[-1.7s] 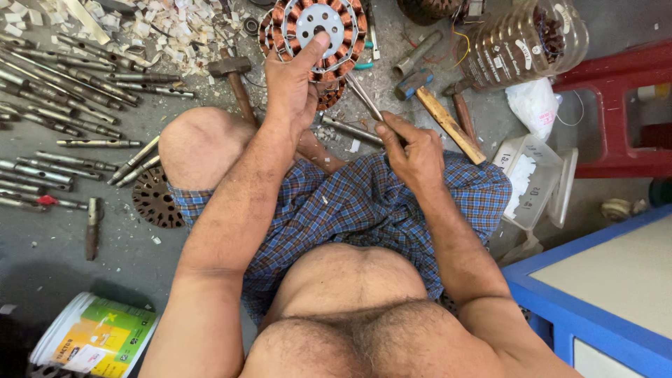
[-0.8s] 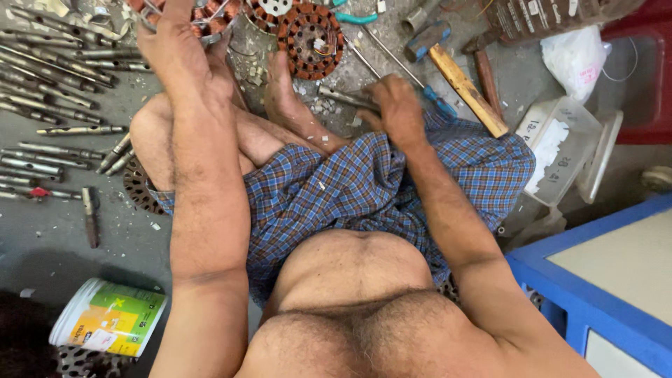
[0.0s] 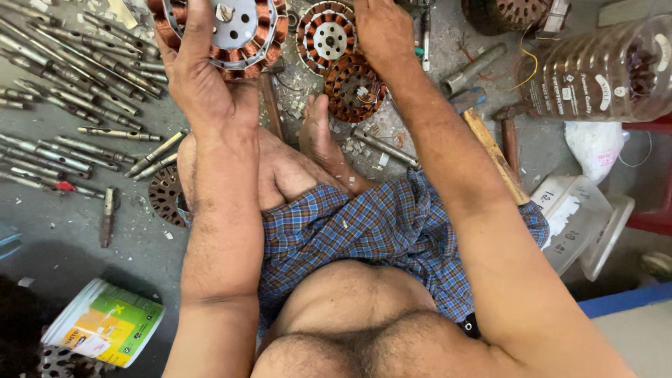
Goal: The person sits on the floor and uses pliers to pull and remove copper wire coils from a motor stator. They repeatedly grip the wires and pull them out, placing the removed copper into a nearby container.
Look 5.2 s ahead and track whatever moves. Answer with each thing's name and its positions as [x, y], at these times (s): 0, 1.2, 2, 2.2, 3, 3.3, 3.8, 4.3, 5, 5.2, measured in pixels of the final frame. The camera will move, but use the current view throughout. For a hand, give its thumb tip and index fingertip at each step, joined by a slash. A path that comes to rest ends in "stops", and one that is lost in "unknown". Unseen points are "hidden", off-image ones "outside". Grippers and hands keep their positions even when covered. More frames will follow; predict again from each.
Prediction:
copper-wound motor stator: [223, 23] [290, 51] [332, 107] [334, 115] [341, 142] [339, 137] [335, 117] [343, 111] [343, 132] [343, 129]
large rusty pliers: [370, 24] [361, 36] [405, 233] [368, 206] [374, 193] [374, 185] [370, 162] [362, 182] [375, 185] [374, 182]
teal-handled needle-nose pliers: [396, 78] [380, 134] stops
left hand: [199, 8]/outside [285, 40]/[255, 15] [342, 120]/[337, 85] [341, 126]/[338, 95] [341, 147]/[362, 129] [350, 144]/[360, 126] [344, 126]/[341, 102] [344, 120]/[340, 93] [333, 139]/[354, 118] [334, 138]/[352, 117]
right hand: [366, 16]/[365, 2] [350, 46]/[369, 65] [404, 266]/[373, 253] [370, 255]/[348, 211] [383, 236]/[368, 192] [368, 222]/[375, 197] [358, 188]/[368, 184] [371, 218]/[360, 176] [384, 216]/[375, 185] [376, 211]/[376, 190]

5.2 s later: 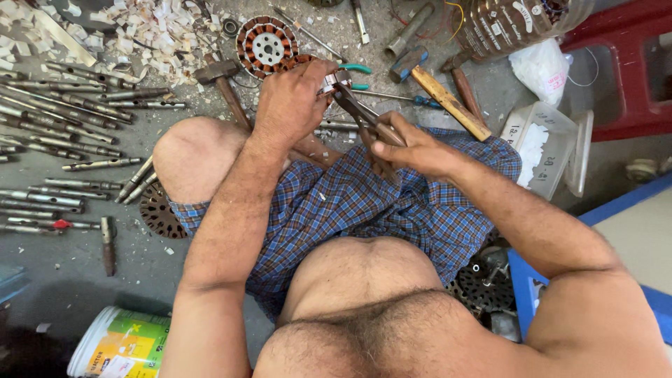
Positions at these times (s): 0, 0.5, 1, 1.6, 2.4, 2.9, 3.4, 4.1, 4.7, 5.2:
copper-wound motor stator: [326, 82] [327, 64] [328, 69] [327, 82] [326, 73] [329, 83] [327, 83] [330, 72] [336, 80] [334, 89]
left hand: [319, 94]/[329, 66] [334, 74]/[326, 41] [334, 82]/[329, 50] [334, 93]/[337, 69] [330, 85]/[311, 57] [316, 94]/[319, 64] [312, 93]/[323, 68] [338, 84]/[333, 51] [338, 92]/[345, 62] [336, 99]/[341, 74]
right hand: [376, 145]/[372, 133] [364, 142]/[370, 144] [383, 151]/[356, 130] [381, 147]/[383, 135] [375, 155]/[354, 146] [382, 149]/[363, 130] [376, 147]/[369, 121] [370, 138]/[366, 144] [393, 147]/[371, 135] [387, 150]/[383, 160]

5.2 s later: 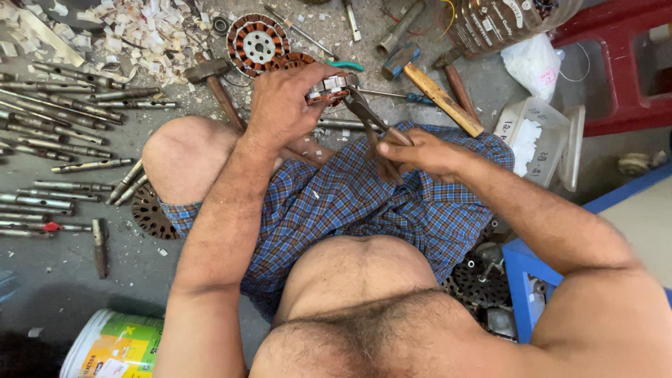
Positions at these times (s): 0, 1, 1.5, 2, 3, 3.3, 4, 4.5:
copper-wound motor stator: [329, 87] [322, 83] [326, 89] [324, 70] [327, 86] [326, 88] [323, 79] [322, 86]
large rusty pliers: [373, 123] [357, 121] [365, 126] [372, 112] [373, 124] [369, 123] [358, 123] [358, 123]
left hand: [331, 97]/[335, 72] [311, 97]/[316, 61] [329, 96]/[326, 74] [336, 80]/[324, 45] [335, 98]/[339, 70] [334, 100]/[336, 73] [327, 91]/[311, 66] [318, 96]/[319, 72]
right hand: [382, 149]/[378, 159] [372, 149]/[354, 135] [375, 149]/[368, 150] [374, 129]/[376, 132] [386, 142]/[368, 142] [380, 145]/[371, 153] [372, 149]/[355, 153] [372, 150]/[353, 143]

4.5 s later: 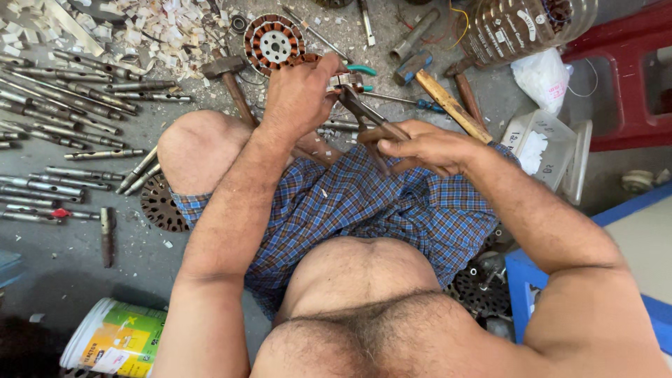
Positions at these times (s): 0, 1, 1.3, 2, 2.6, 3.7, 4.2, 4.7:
copper-wound motor stator: [334, 83] [340, 65] [331, 65] [330, 81] [332, 76] [332, 85] [329, 82] [327, 69]
large rusty pliers: [368, 121] [388, 112] [368, 118] [378, 116] [369, 113] [371, 121] [367, 119] [372, 109]
left hand: [329, 93]/[331, 69] [347, 74]/[343, 40] [338, 72]/[334, 37] [342, 93]/[346, 64] [340, 88]/[340, 58] [323, 101]/[342, 71] [318, 94]/[339, 63] [338, 81]/[330, 49]
right hand: [380, 148]/[361, 141] [381, 125]/[379, 142] [380, 147]/[357, 141] [393, 141]/[372, 138] [362, 141]/[372, 152] [383, 141]/[366, 137] [372, 141]/[367, 153] [368, 131]/[380, 133]

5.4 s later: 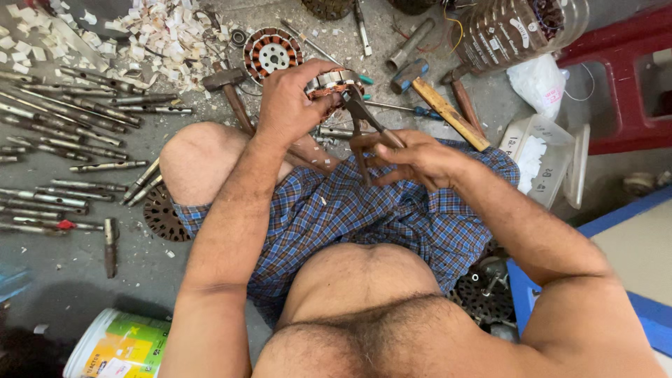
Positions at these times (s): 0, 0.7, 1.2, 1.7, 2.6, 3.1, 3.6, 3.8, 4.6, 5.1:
copper-wound motor stator: [331, 84] [328, 91] [323, 82] [327, 88] [324, 98] [315, 81] [280, 42] [281, 36] [283, 27] [290, 29]
large rusty pliers: [364, 124] [368, 126] [352, 117] [342, 124] [354, 123] [351, 113] [370, 132] [358, 121] stops
teal-handled needle-nose pliers: [364, 83] [364, 83] [364, 83] [364, 83] [364, 83] [364, 83] [364, 83] [343, 83] [354, 80] [331, 108]
left hand: [337, 99]/[336, 70] [329, 103]/[337, 78] [331, 92]/[329, 67] [315, 100]/[331, 69] [312, 105]/[329, 82] [307, 92]/[315, 63] [265, 38]/[254, 27] [251, 32]/[262, 22] [277, 36]/[260, 22] [290, 42]/[254, 33]
right hand: [378, 150]/[361, 142] [381, 148]/[375, 158] [364, 141]/[370, 146] [364, 151]/[346, 142] [366, 154]/[376, 164] [354, 141]/[363, 142] [387, 153]/[391, 139] [363, 110]/[372, 89] [368, 107]/[383, 119] [363, 113]/[374, 122]

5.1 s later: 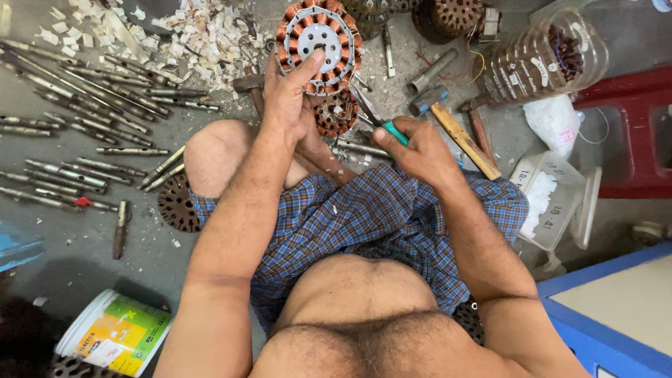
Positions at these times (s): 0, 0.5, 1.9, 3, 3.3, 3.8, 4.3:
copper-wound motor stator: [318, 47] [335, 56] [347, 60] [346, 69] [348, 76] [359, 92] [341, 68]
teal-handled needle-nose pliers: [384, 123] [361, 137] [364, 129] [361, 145] [360, 146] [371, 159] [365, 132]
left hand: [317, 59]/[283, 45] [328, 72]/[316, 46] [326, 73]/[326, 48] [345, 87]/[308, 47] [349, 91]/[312, 51] [353, 106]/[343, 59] [307, 64]/[325, 52]
right hand: [375, 134]/[383, 144] [379, 131]/[379, 158] [375, 125]/[367, 158] [375, 146]/[369, 174] [367, 149]/[367, 174] [395, 167]/[388, 197] [367, 132]/[360, 161]

